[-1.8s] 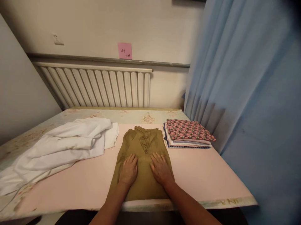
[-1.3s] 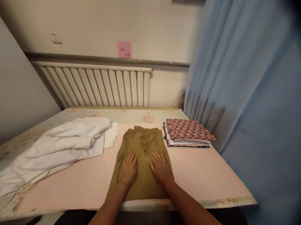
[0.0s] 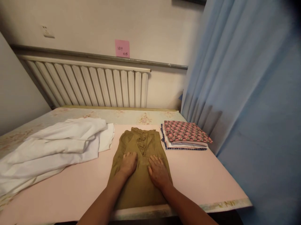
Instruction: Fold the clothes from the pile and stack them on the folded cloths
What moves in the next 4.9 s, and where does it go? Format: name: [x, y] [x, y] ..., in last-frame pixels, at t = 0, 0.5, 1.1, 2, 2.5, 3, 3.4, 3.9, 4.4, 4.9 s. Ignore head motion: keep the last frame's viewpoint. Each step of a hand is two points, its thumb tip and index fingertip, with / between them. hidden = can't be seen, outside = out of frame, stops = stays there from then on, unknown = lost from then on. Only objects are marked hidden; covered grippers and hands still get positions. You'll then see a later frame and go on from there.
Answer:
left hand: [134, 158]/[136, 160] [134, 156]/[136, 157] [133, 157]/[136, 157] [135, 173]/[140, 162] [130, 172]/[135, 161] unknown

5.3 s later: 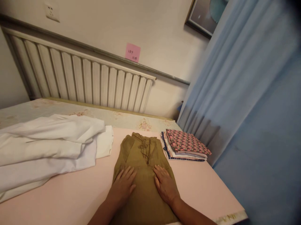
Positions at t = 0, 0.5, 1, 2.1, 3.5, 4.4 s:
right hand: [157, 177]/[153, 168] [157, 178]/[153, 169] [157, 178]/[153, 168] [157, 178]/[153, 168] [157, 176]/[154, 166] [173, 202]/[170, 184]

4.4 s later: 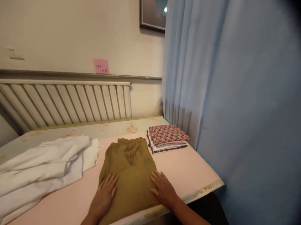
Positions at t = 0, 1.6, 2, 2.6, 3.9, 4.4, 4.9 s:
olive green shirt: [130, 178] [132, 192] [131, 188] [131, 178] stops
right hand: [153, 191]/[149, 177] [172, 195]/[166, 191] [167, 173]/[164, 172] [152, 157]/[151, 155] [142, 174]/[140, 165] [134, 182]/[135, 169] [146, 176]/[146, 167]

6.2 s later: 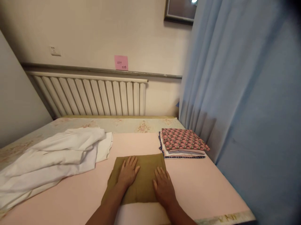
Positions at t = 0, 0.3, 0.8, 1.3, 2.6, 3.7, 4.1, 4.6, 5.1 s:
left hand: [139, 167]/[137, 158] [131, 167]/[128, 158] [124, 172]/[122, 163] [122, 176]/[120, 167] [118, 179]/[119, 170] stops

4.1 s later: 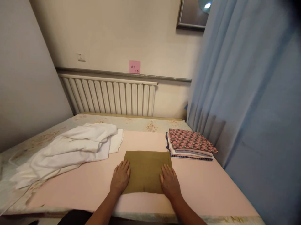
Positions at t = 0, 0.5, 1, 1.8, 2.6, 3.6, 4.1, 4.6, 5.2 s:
right hand: [162, 174]/[161, 167] [162, 174]/[161, 167] [162, 174]/[162, 167] [162, 174]/[162, 167] [162, 174]/[162, 167] [162, 174]/[162, 167] [162, 174]/[162, 167] [153, 166]/[152, 159] [146, 161]/[147, 154]

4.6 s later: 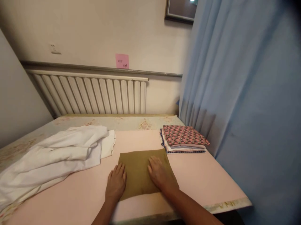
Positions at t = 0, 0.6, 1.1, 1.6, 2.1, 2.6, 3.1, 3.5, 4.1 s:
right hand: [150, 166]/[148, 159] [142, 162]/[142, 154] [144, 164]/[143, 160] [146, 162]/[144, 160] [146, 162]/[144, 160] [146, 162]/[144, 160] [146, 162]/[144, 160] [146, 162]/[143, 159] [148, 161]/[149, 154]

